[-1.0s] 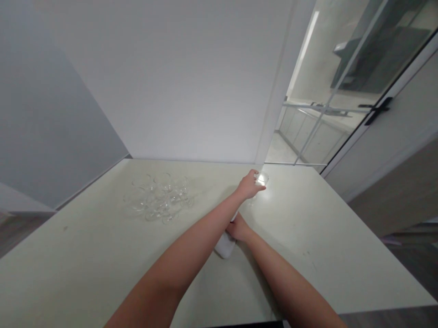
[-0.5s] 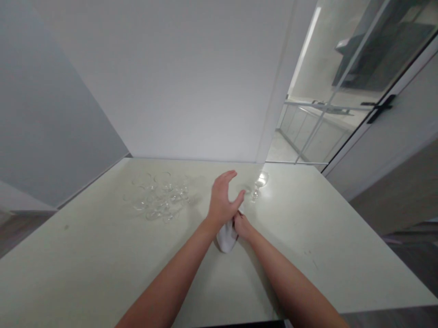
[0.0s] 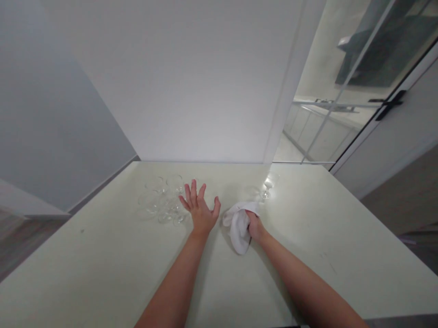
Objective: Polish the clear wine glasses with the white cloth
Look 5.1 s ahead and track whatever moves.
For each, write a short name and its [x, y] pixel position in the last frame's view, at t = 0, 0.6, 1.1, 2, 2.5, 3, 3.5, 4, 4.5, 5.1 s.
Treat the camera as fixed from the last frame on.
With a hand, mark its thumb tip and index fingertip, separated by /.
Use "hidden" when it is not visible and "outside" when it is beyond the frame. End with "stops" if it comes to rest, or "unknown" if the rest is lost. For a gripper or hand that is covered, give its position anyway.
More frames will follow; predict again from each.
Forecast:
white cloth: [238, 228] [239, 226] [241, 223] [248, 217] [246, 215] [245, 215] [248, 217] [244, 215] [245, 216] [246, 220]
clear wine glass: [198, 193] [198, 193] [201, 193] [235, 210] stops
left hand: [218, 199]/[206, 186] [215, 197]/[201, 185] [210, 193]/[196, 185] [237, 215]/[237, 204] [220, 196]/[226, 206] [218, 192]/[225, 205] [232, 208]/[228, 210] [220, 194]/[222, 205] [223, 199]/[221, 209] [228, 205]/[223, 211]
right hand: [246, 208]/[240, 210] [246, 205]/[240, 210] [245, 204]/[243, 204] [247, 202]/[246, 201] [238, 211]/[240, 208] [234, 216]/[238, 208] [247, 201]/[246, 202] [233, 219]/[239, 207] [235, 215]/[237, 210] [238, 210]/[239, 207]

